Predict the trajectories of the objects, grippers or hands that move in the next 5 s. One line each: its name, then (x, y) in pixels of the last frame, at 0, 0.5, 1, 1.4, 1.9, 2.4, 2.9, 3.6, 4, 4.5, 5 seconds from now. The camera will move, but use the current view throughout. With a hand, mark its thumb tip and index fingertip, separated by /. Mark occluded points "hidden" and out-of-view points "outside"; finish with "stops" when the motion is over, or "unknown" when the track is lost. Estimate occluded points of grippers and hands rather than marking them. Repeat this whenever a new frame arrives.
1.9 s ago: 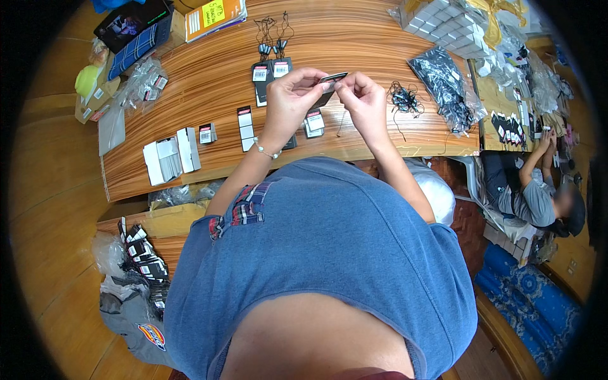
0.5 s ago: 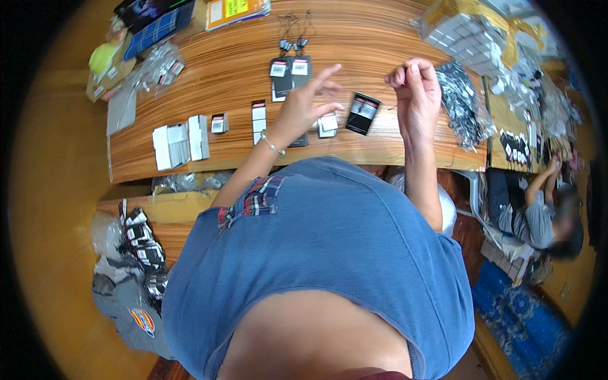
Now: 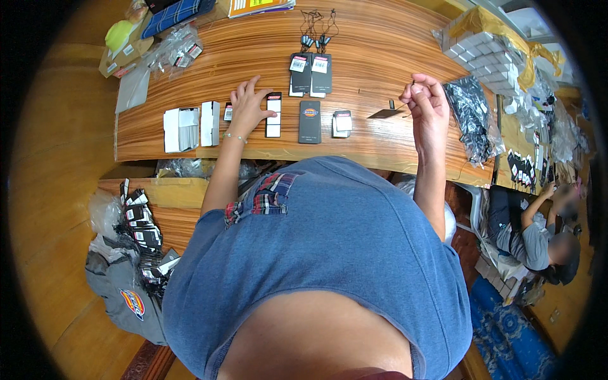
black hang tag with barcode label and cord: (386, 113) (363, 111) (362, 115) (362, 119) (360, 119) (359, 119) (372, 107) (371, 110) (373, 102) (361, 113) (369, 126)
long white label tag with black and red top: (274, 115) (340, 97) (379, 93) (376, 92) (383, 91) (376, 96) (370, 101) (390, 83) (393, 89) hidden hidden
left hand: (274, 114)/(270, 90) (336, 87)/(332, 77) (367, 93)/(371, 81) (365, 93)/(369, 82) (364, 95)/(374, 89) (363, 103)/(369, 102) (380, 121)/(374, 95) (367, 96)/(363, 87) (374, 102)/(367, 88) (371, 90)/(371, 84) (368, 96)/(369, 97)
right hand: (416, 86)/(414, 75) (370, 94)/(374, 82) (382, 93)/(391, 86) (382, 91)/(391, 86) (383, 87)/(380, 77) (413, 79)/(406, 79) (423, 76)/(414, 71) (442, 80)/(433, 76) (444, 81)/(434, 76) (391, 96)/(390, 82) (377, 103)/(381, 92)

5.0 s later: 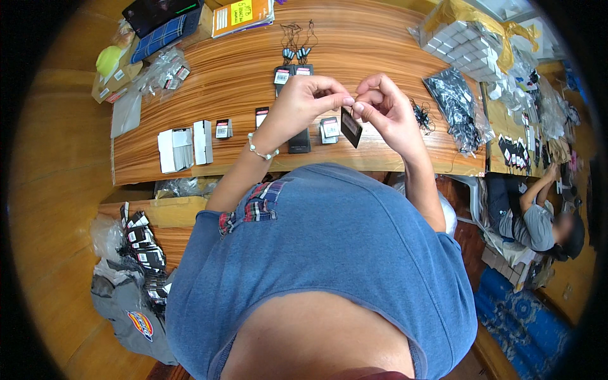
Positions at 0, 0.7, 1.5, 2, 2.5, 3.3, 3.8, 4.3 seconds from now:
black hang tag with barcode label and cord: (351, 127) (340, 135) (280, 87) (286, 88) (287, 89) (285, 85) stops
black hang tag with barcode label and cord: (299, 141) (299, 141) (299, 141) (299, 141) (299, 141) (293, 127) (290, 134) (340, 134)
left hand: (347, 99)/(349, 100) (353, 110)/(351, 92) (282, 71)/(283, 63) (283, 78)/(276, 69) (285, 98)/(272, 84) (296, 141)/(294, 111) (293, 125)/(294, 112) (327, 126)/(326, 111)
right hand: (356, 104)/(359, 93) (370, 104)/(365, 105) (333, 8)/(323, 13) (300, 9)/(294, 15) (291, 20)/(288, 26) (334, 134)/(333, 118) (338, 128)/(340, 121) (355, 122)/(359, 117)

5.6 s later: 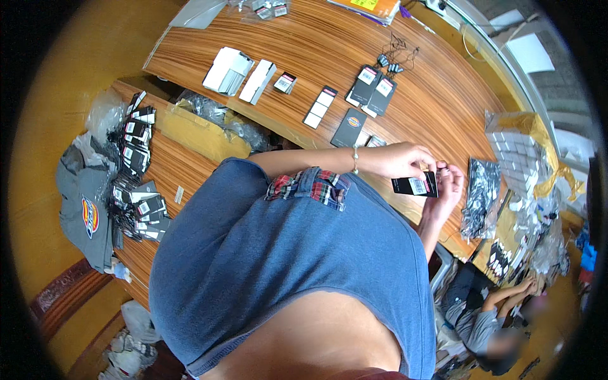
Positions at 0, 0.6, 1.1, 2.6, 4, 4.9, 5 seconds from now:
black hang tag with barcode label and cord: (415, 184) (389, 174) (409, 122) (409, 134) (416, 132) stops
left hand: (420, 180)/(428, 174) (401, 167)/(408, 162) (410, 117)/(412, 105) (416, 132)/(418, 126) (418, 136)/(421, 132) stops
right hand: (448, 171)/(453, 168) (473, 157)/(475, 154) (425, 135)/(429, 132) (421, 136)/(424, 135) (423, 144)/(435, 138) (420, 142)/(432, 134) (420, 141)/(432, 134)

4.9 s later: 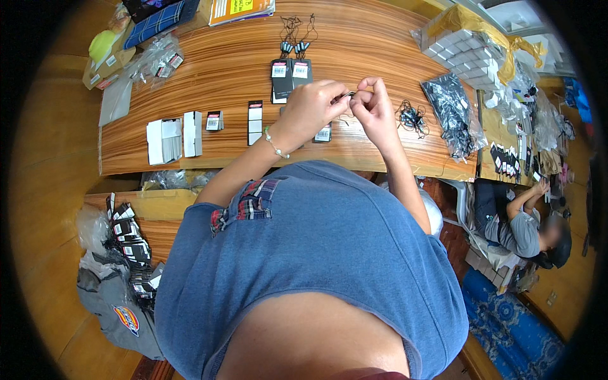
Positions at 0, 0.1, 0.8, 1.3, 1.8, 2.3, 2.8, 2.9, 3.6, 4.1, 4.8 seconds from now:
black hang tag with barcode label and cord: (340, 98) (340, 98) (330, 75) (318, 104) (335, 106) (305, 117) (322, 107) (316, 109) (311, 91) (318, 106) (316, 99)
long white label tag with black and red top: (255, 123) (255, 123) (255, 123) (255, 123) (253, 124) (280, 112) (302, 97) (308, 93) (302, 94) (308, 90) (305, 100)
left hand: (347, 101)/(344, 96) (347, 101)/(344, 96) (337, 99)/(347, 93) (312, 95)/(314, 80) (253, 121)/(251, 98) (289, 95)/(282, 82) (310, 98)/(311, 88) (309, 99)/(310, 90) (298, 95)/(298, 88) (320, 103)/(305, 86) (313, 106)/(305, 92)
right hand: (352, 102)/(358, 88) (352, 101)/(359, 87) (357, 91)/(350, 87) (378, 57)/(373, 56) (358, 73)/(355, 68) (306, 93)/(310, 82) (321, 89)/(326, 77) (320, 90)/(321, 79) (367, 55)/(362, 54) (367, 51)/(359, 48) (339, 68)/(329, 61)

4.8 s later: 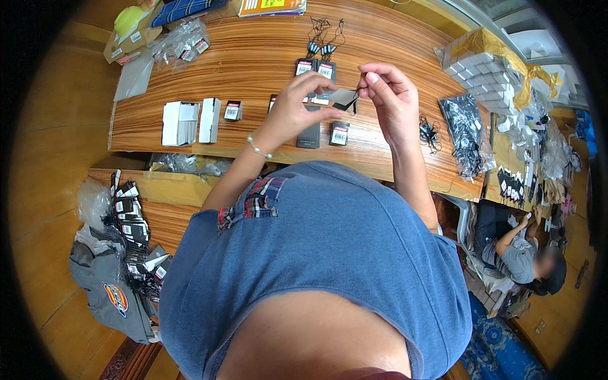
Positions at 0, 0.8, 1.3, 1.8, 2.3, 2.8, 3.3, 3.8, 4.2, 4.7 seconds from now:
black hang tag with barcode label and cord: (343, 101) (344, 133) (343, 121) (340, 117) (322, 107) (326, 110) (339, 109) (339, 116) (341, 128) (326, 123)
long white label tag with black and red top: (342, 98) (339, 125) hidden hidden hidden hidden hidden hidden hidden hidden
left hand: (339, 108)/(332, 93) (357, 136)/(354, 88) (343, 102)/(353, 93) (347, 102)/(340, 94) (330, 79)/(331, 74) (334, 86)/(335, 74) (331, 94)/(337, 92) (337, 102)/(344, 102) (340, 95)/(349, 90) (344, 116)/(345, 89)
right hand: (370, 74)/(361, 66) (383, 69)/(376, 61) (399, 69)/(395, 63) (403, 69)/(399, 63) (351, 89)/(350, 76) (352, 90)/(354, 77) (354, 98)/(359, 78) (358, 103)/(362, 86) (357, 97)/(351, 85) (366, 84)/(364, 79)

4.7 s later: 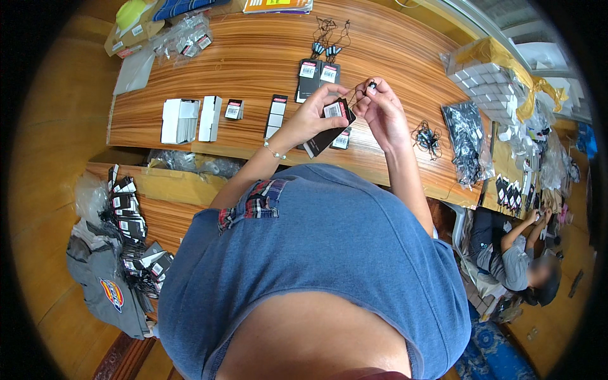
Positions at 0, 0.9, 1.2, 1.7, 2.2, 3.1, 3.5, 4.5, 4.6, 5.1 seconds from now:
black hang tag with barcode label and cord: (329, 128) (328, 83) (330, 77) (332, 79) (331, 81) stops
left hand: (348, 122)/(350, 94) (334, 80)/(334, 67) (347, 81)/(335, 63) (335, 75)/(333, 64) (336, 87)/(335, 73) (311, 79)/(302, 59) (311, 79)/(301, 64) (298, 139)/(298, 128) (293, 143)/(293, 132) (277, 140)/(277, 130)
right hand: (372, 90)/(369, 85) (381, 17)/(376, 13) (372, 11)/(368, 7) (369, 11)/(365, 8) (340, 18)/(336, 16) (327, 82)/(339, 65) (329, 86)/(343, 71) (339, 38)/(338, 37) (335, 38)/(336, 37) (346, 25)/(346, 21)

